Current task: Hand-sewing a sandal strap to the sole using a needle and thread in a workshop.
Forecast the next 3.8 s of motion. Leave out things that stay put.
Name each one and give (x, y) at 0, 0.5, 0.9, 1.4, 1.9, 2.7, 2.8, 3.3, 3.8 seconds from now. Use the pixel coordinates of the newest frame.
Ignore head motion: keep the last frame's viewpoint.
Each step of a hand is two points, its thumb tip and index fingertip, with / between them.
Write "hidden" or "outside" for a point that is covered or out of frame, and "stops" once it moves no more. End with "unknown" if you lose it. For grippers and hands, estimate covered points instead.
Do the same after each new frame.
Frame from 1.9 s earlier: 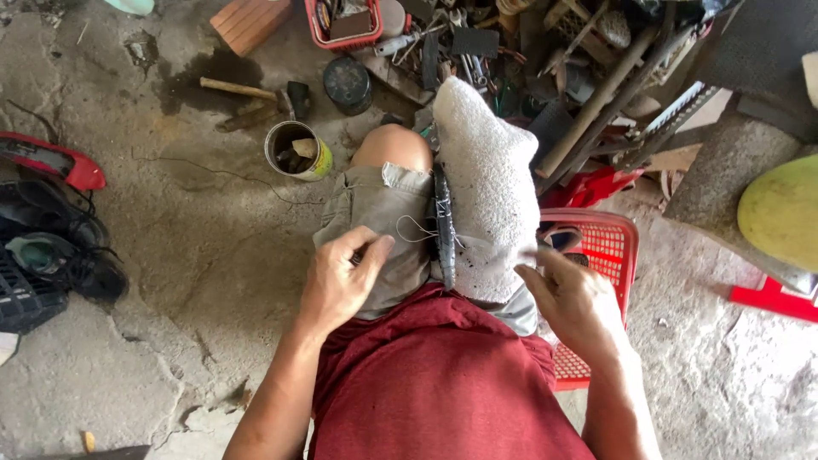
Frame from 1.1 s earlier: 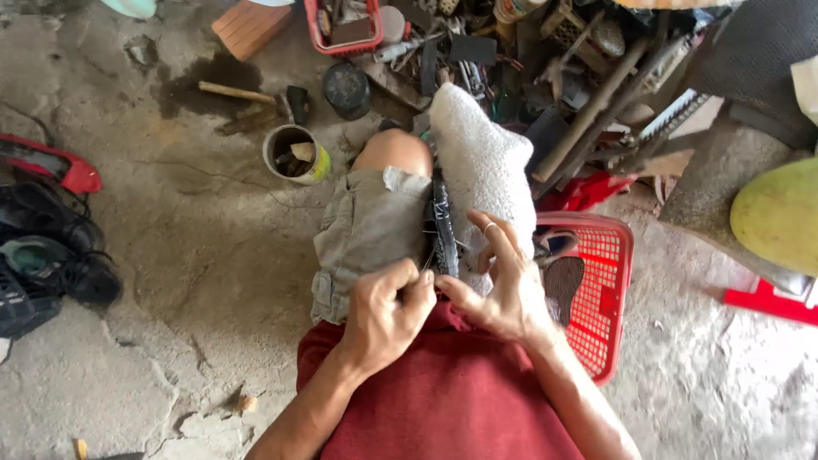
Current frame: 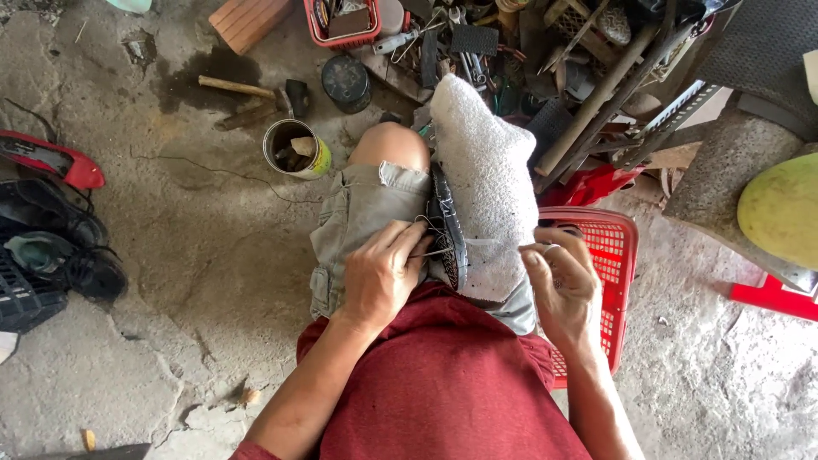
black sandal with white stitching: (447, 227) (447, 227) (447, 227) (447, 227) (466, 220) (478, 218) (480, 216) (476, 212) (479, 209)
wooden-handled sewing awl: (409, 258) (413, 256) (422, 255) (432, 257) (458, 253) (461, 259) (463, 259) (451, 248) (438, 236)
white sewing thread: (486, 243) (432, 228) (501, 234) hidden hidden hidden hidden hidden hidden
left hand: (427, 240)/(429, 233) (433, 240)/(431, 233) (439, 240)/(436, 239) (442, 248)/(445, 246) (461, 245)/(468, 246) (478, 241)/(485, 228) (481, 241)/(487, 228) (484, 240)/(492, 229) (465, 219)/(471, 206)
right hand: (527, 251)/(525, 247) (475, 260)/(472, 231) (577, 248)/(565, 262) (517, 280)/(498, 234) (489, 292)/(499, 287) (535, 265)/(526, 278) (537, 267)/(529, 279) (539, 272)/(534, 286) (529, 272)/(522, 282)

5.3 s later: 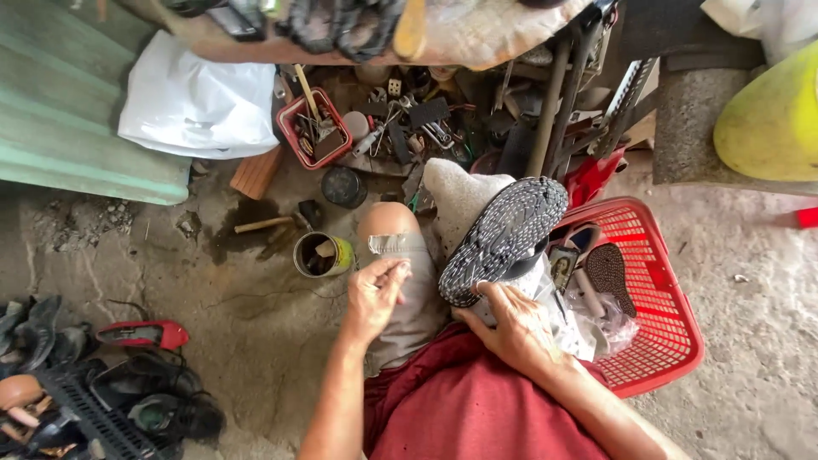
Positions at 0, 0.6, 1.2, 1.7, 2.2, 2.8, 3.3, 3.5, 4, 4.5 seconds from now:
black sandal with white stitching: (504, 239) (519, 231) (521, 228) (522, 223) (530, 226) (529, 213) (562, 251) (559, 259) (558, 267) (558, 269)
wooden-handled sewing awl: (383, 276) (310, 93) (288, 68) (267, 43) hidden hidden hidden hidden hidden hidden
white sewing thread: (478, 289) (494, 265) (498, 249) (506, 248) (505, 253) (518, 251) (531, 249) (529, 263) (526, 273) (522, 276)
white and orange lighter: outside outside outside (323, 13) (460, 272) (488, 272) (487, 253) hidden hidden hidden
left hand: (404, 268)/(411, 264) (328, 70)/(328, 64) outside/(267, 14) (330, 25)/(318, 72) (465, 285)/(467, 272) (489, 265)/(493, 287) (510, 252)/(501, 256) (507, 248)/(492, 283) (499, 254)/(489, 287) (497, 258)/(489, 291)
right hand: (460, 313)/(476, 290) (493, 271)/(486, 268) (490, 263)/(489, 264) (499, 261)/(498, 264) (499, 266)/(500, 260) (506, 215)/(501, 221) (532, 268)/(529, 263) (528, 283)/(527, 275) (522, 290)/(521, 283) (520, 293)/(520, 287)

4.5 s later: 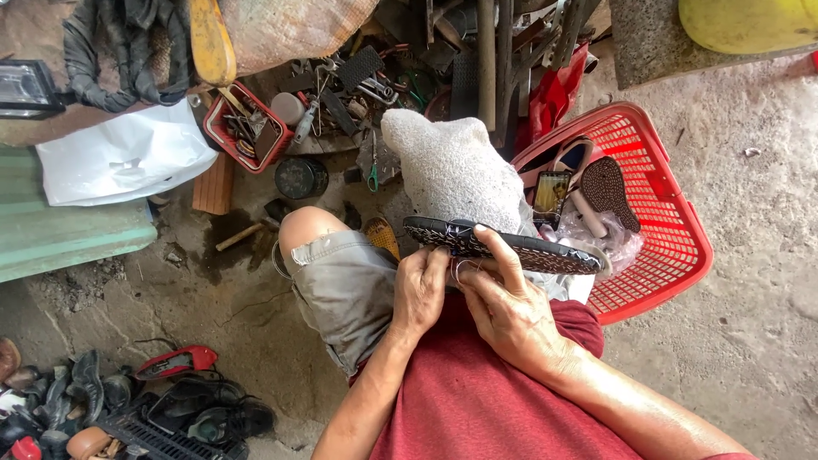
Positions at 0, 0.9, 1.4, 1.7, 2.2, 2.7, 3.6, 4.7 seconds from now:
black sandal with white stitching: (504, 245) (491, 228) (494, 230) (489, 229) (490, 233) (480, 231) (495, 238) (474, 225)
wooden-handled sewing awl: hidden hidden hidden (232, 128) (116, 143) (77, 175) hidden hidden
white sewing thread: (463, 267) (463, 250) (468, 252) (461, 252) (462, 256) (448, 256) hidden hidden
white and orange lighter: hidden (217, 155) (86, 24) (86, 24) (86, 24) (86, 24) (86, 24) hidden
wooden shoe brush: (210, 34) (210, 34) (210, 34) outside outside outside outside hidden
left hand: (443, 244)/(444, 279) (236, 165)/(222, 151) (136, 102)/(104, 58) (239, 77)/(201, 45) (83, 61)/(39, 32) (68, 102)/(6, 72) outside (422, 272)/(421, 269)
right hand: (465, 286)/(462, 281) (465, 272)/(467, 265) (465, 273)/(467, 269) (460, 276)/(462, 272) (458, 280)/(460, 271) (446, 279)/(449, 272) (461, 278)/(467, 279) (471, 257)/(470, 256)

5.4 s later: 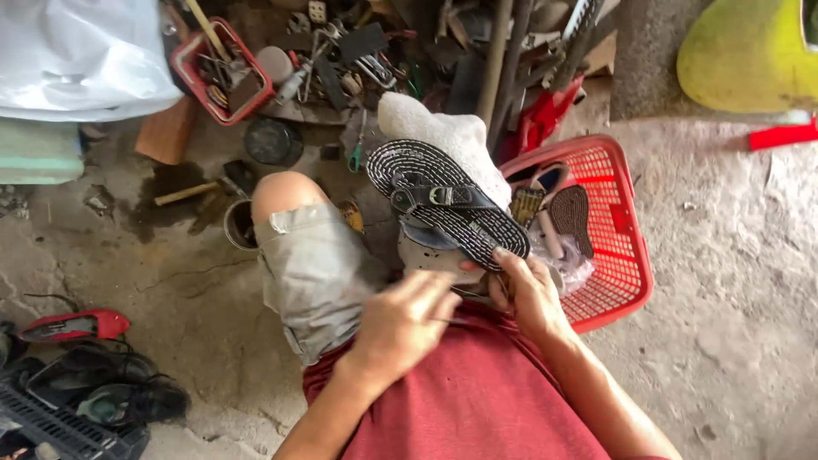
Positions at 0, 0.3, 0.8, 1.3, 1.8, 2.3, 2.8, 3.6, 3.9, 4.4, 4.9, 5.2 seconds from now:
black sandal with white stitching: (447, 202) (450, 201) (445, 212) (442, 210) (439, 212) (439, 211) (434, 211) (401, 220) (399, 230) stops
wooden-handled sewing awl: hidden (368, 257) (444, 256) (454, 249) (451, 251) (446, 247) (433, 245) (369, 252) (362, 255) (347, 264) stops
white sewing thread: hidden hidden hidden hidden hidden hidden hidden hidden (440, 260) (456, 305) (398, 336) (447, 292)
left hand: (448, 294)/(453, 277) (374, 280)/(377, 255) (437, 278)/(452, 256) (449, 271)/(465, 249) (442, 271)/(461, 247) (437, 264)/(455, 242) (425, 263)/(442, 242) (385, 251)/(400, 242) (404, 267)/(425, 247) (409, 340)/(420, 332) (244, 414)/(270, 413) (426, 401)/(426, 390)
right hand: (498, 247)/(487, 270) (492, 241)/(488, 272) (487, 246)/(483, 279) (482, 246)/(486, 281) (477, 256)/(480, 279) (479, 255)/(481, 278) (469, 252)/(478, 267) (409, 279)/(425, 238) (472, 278)/(431, 261) (575, 228)/(574, 186) (517, 280)/(515, 256) (437, 444)/(413, 377)

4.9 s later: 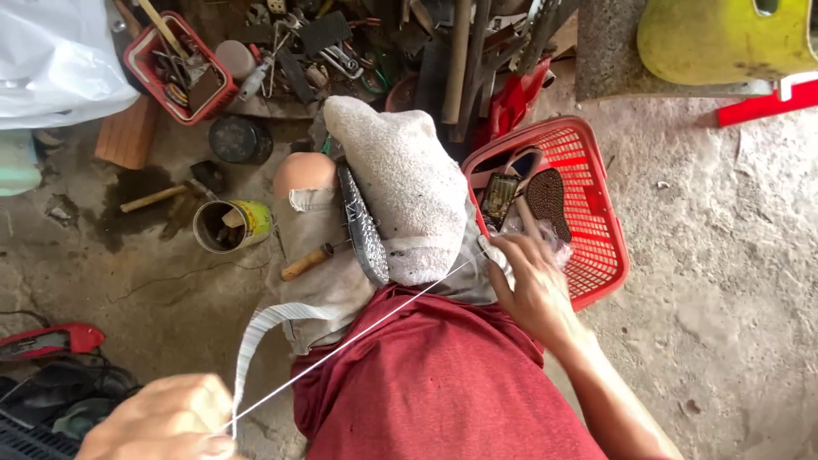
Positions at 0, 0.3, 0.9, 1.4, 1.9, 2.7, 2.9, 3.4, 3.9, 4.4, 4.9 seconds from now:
wooden-handled sewing awl: (311, 261) (311, 261) (311, 261) (311, 261) (311, 261) (311, 261) (311, 261) (333, 252) (344, 250) (249, 295) (341, 266)
white sewing thread: (364, 332) (406, 285) (386, 286) (370, 310) (376, 279) (410, 333) (402, 294) (382, 227) (390, 230) (335, 248) (394, 243)
left hand: (203, 423)/(231, 421) (387, 396)/(389, 385) (279, 330)/(278, 316) (355, 330)/(356, 323) (322, 310)/(328, 304) (392, 323)/(392, 319) (368, 295)/(371, 286) (351, 249)/(345, 251) (367, 249)/(349, 248) (300, 283)/(259, 307) (359, 259)/(353, 265)
right hand: (486, 267)/(483, 243) (391, 440)/(365, 373) (531, 266)/(530, 253) (380, 335)/(360, 305) (492, 239)/(483, 223) (429, 348)/(420, 352) (435, 295)/(428, 301) (391, 229)/(380, 217) (411, 233)/(396, 227) (404, 251)/(393, 217) (427, 263)/(426, 249)

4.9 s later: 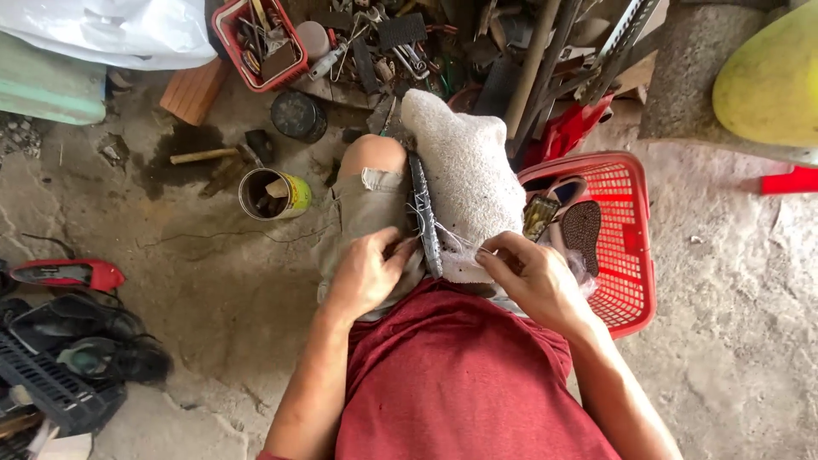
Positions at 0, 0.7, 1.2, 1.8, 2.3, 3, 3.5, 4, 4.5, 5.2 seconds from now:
black sandal with white stitching: (424, 215) (424, 215) (424, 215) (424, 215) (468, 202) (491, 227) (485, 232) (479, 231) (478, 233) (452, 223)
wooden-handled sewing awl: (390, 249) (102, 363) (113, 358) (215, 297) (316, 253) (406, 252) (465, 245) (491, 257) (493, 259) hidden
white sewing thread: (447, 236) (306, 267) (355, 253) (454, 236) (393, 225) (378, 230) stops
left hand: (410, 246)/(402, 251) (13, 361)/(43, 382) (64, 347)/(70, 364) (236, 291)/(235, 297) (340, 242)/(336, 218) (426, 242)/(430, 218) (451, 267)/(466, 243) (474, 279)/(499, 253) (469, 279)/(499, 255) (431, 259)/(458, 249)
right hand: (481, 260)/(481, 247) (476, 269)/(481, 256) (652, 338)/(658, 355) (585, 278)/(588, 258) (511, 228)/(507, 220) (555, 239)/(534, 246) (533, 249)/(522, 259) (508, 261)/(504, 276) (500, 264)/(506, 279) (467, 260)/(478, 253)

